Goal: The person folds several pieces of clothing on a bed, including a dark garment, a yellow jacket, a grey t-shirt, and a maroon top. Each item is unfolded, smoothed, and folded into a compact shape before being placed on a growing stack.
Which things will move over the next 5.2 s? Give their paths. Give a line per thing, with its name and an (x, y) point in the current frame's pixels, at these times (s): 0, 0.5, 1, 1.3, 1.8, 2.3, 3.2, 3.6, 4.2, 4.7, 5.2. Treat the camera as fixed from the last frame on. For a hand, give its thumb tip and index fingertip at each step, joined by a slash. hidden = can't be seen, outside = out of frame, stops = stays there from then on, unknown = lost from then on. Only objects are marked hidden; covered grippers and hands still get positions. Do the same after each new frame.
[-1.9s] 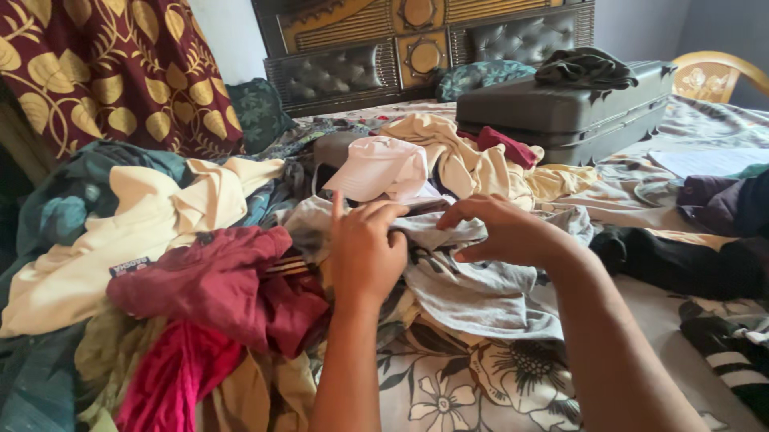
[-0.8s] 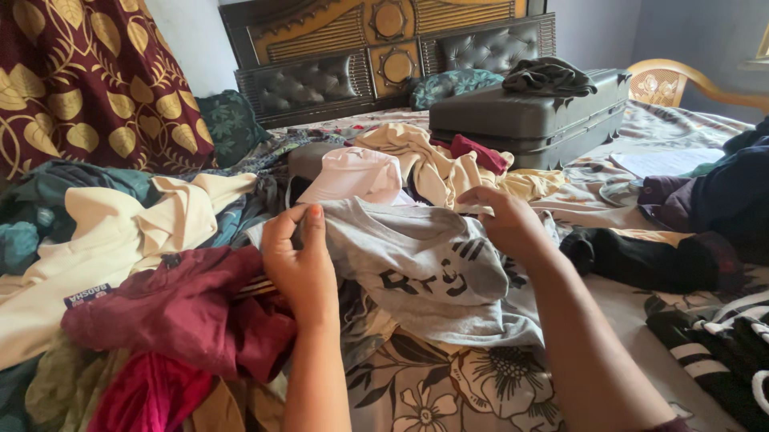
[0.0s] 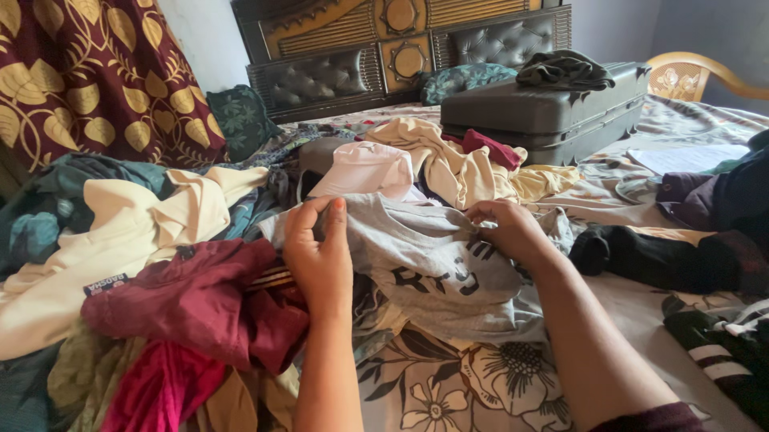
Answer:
grey long-sleeved t-shirt with black lettering: (433, 266) (445, 253) (493, 220) (492, 180) (477, 246) (451, 249) (444, 248) (447, 261) (443, 269) (444, 273) (448, 244)
left hand: (340, 201)/(335, 205) (346, 191)/(339, 192) (400, 128)/(403, 117) (330, 113)/(336, 72) (323, 130)/(343, 126) (343, 173)/(350, 169) (416, 169)/(422, 141) (419, 184)/(430, 144) (417, 172)/(415, 140) (422, 181)/(425, 137) (414, 132)/(437, 71)
right hand: (482, 237)/(468, 214) (511, 154)/(521, 155) (640, 80)/(600, 89) (662, 76)/(671, 41) (616, 114)/(600, 92) (551, 151)/(533, 150) (472, 165)/(457, 132) (459, 165)/(445, 118) (439, 179)/(421, 116) (457, 169)/(428, 126) (470, 180)/(454, 106)

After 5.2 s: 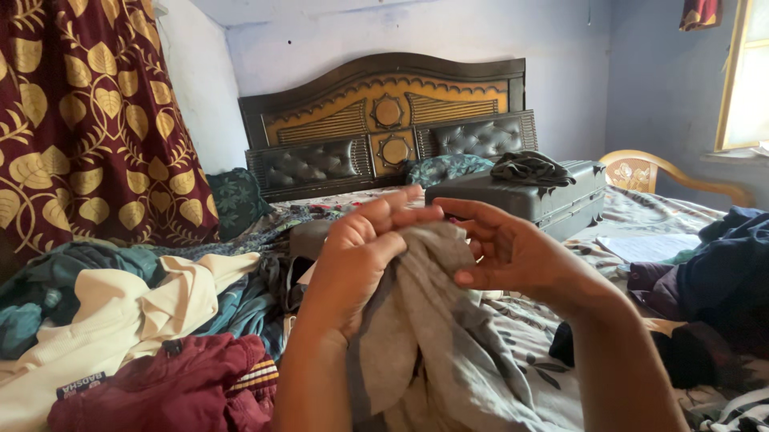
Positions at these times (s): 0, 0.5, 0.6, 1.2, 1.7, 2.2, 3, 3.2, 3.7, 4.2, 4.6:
grey long-sleeved t-shirt with black lettering: (439, 342) (473, 334) (487, 317) (467, 331) (429, 347) (420, 352) (441, 354) (463, 345) (490, 329) (512, 301) (518, 307)
left hand: (404, 237)/(423, 185) (425, 241)/(427, 196) (429, 242)/(430, 214) (450, 238)/(453, 241) (428, 233)/(426, 224) (430, 239)/(424, 227) (437, 264)/(448, 224) (426, 267)/(432, 228) (415, 279)/(414, 263) (372, 227)/(377, 209) (380, 220)/(378, 202)
right hand: (457, 281)/(439, 211) (504, 206)/(500, 190) (518, 193)/(515, 178) (517, 184)/(496, 184) (522, 184)/(514, 171) (447, 263)/(447, 241) (458, 237)/(461, 245) (469, 210)/(474, 215) (527, 175)/(538, 178) (575, 158)/(566, 160) (549, 171)/(545, 164)

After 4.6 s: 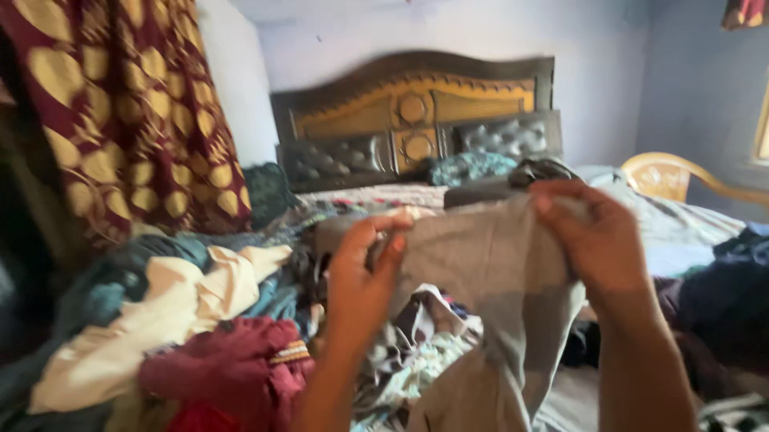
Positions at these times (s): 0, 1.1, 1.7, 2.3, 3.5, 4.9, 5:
grey long-sleeved t-shirt with black lettering: (505, 306) (654, 389) hidden outside outside (679, 352) (630, 338)
left hand: (402, 236)/(400, 220) (239, 141)/(278, 136) (625, 164)/(517, 121) outside (403, 320)/(380, 288) (357, 286)/(357, 284) (392, 261)/(402, 291)
right hand: (538, 200)/(537, 192) outside/(618, 18) unknown

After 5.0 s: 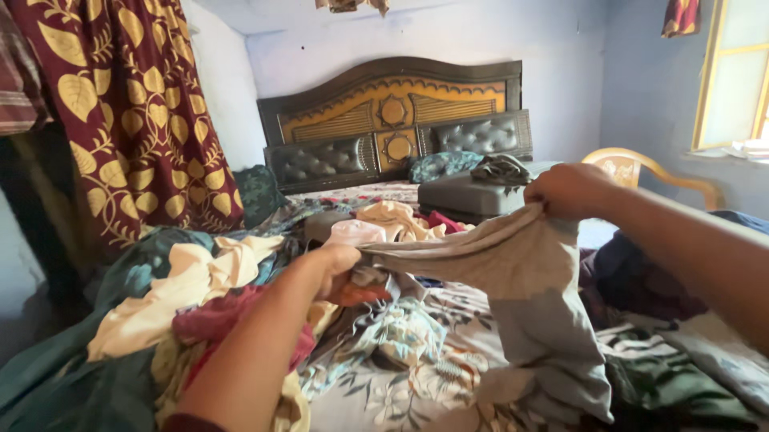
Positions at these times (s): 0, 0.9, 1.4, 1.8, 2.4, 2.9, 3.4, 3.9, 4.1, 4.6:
grey long-sleeved t-shirt with black lettering: (529, 288) (502, 370) (513, 402) (509, 369) (521, 360) (519, 358) (540, 381) (546, 386) (533, 372) (535, 371)
left hand: (369, 244)/(378, 266) (309, 350)/(335, 346) (335, 358)/(360, 354) (446, 280)/(448, 276) (506, 296)/(506, 276) (545, 357)/(525, 338) (559, 372)/(526, 337) (550, 359)/(517, 334) (552, 364)/(521, 338) (559, 370)/(524, 337)
right hand: (542, 208)/(533, 199) (597, 416)/(566, 402) outside/(525, 424) outside (547, 392)/(542, 379) (551, 394)/(544, 375) (536, 295)/(539, 305) (496, 288)/(505, 288) (505, 293)/(510, 291) (502, 293)/(505, 278)

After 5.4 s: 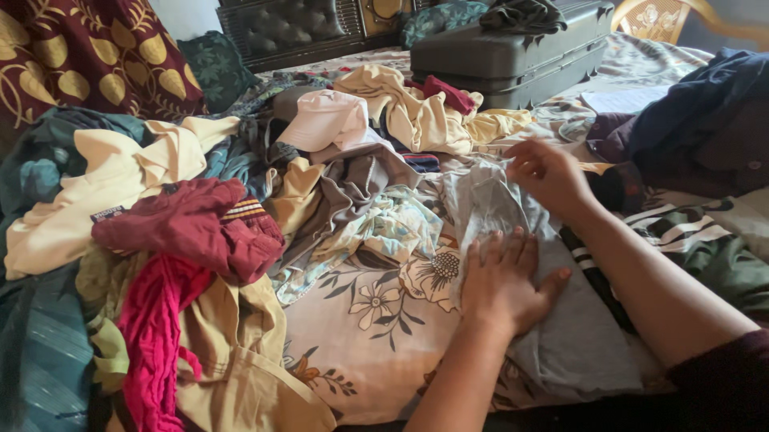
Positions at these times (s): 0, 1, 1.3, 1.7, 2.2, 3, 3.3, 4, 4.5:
grey long-sleeved t-shirt with black lettering: (535, 276) (512, 263) (516, 264) (517, 260) (521, 261) (520, 271) (517, 269) (514, 268) (520, 271)
left hand: (566, 272)/(528, 231) (477, 184)/(447, 181) (450, 172)/(459, 179) (428, 175)/(448, 181) (459, 174)/(461, 169) (460, 162)/(454, 173) (467, 173)/(438, 176) (476, 213)/(432, 182) (484, 199)/(490, 194)
right hand: (510, 182)/(509, 159) (499, 179)/(527, 162) (514, 161)/(518, 174) (517, 157)/(528, 157) (511, 171)/(507, 165) (540, 143)/(527, 157) (517, 176)/(524, 186) (516, 195)/(522, 174) (506, 189)/(500, 178)

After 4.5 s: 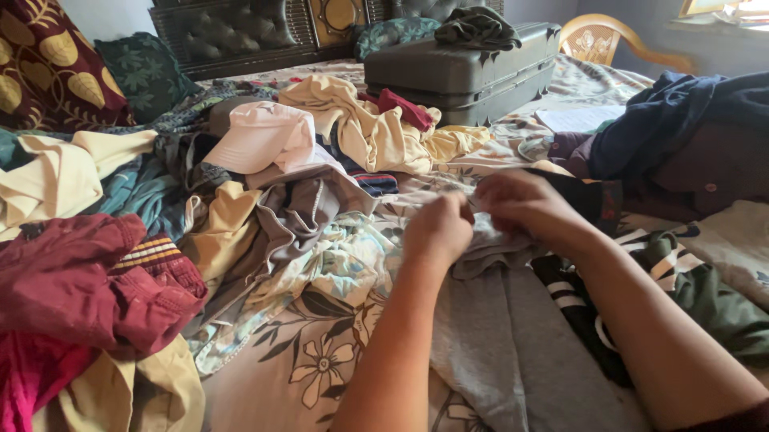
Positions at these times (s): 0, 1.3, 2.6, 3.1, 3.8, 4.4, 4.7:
grey long-sleeved t-shirt with black lettering: (505, 312) (494, 260) (494, 265) (494, 269) (507, 275) (503, 284) (480, 246)
left hand: (458, 224)/(465, 217) (418, 181)/(423, 183) (434, 221)/(422, 236) (437, 252)/(424, 218) (483, 197)/(476, 191) (519, 303)/(521, 246) (448, 188)/(455, 191)
right hand: (484, 213)/(477, 200) (513, 169)/(500, 170) (502, 201)/(503, 205) (504, 227)/(501, 199) (522, 164)/(519, 173) (508, 190)/(508, 195) (514, 191)/(514, 198)

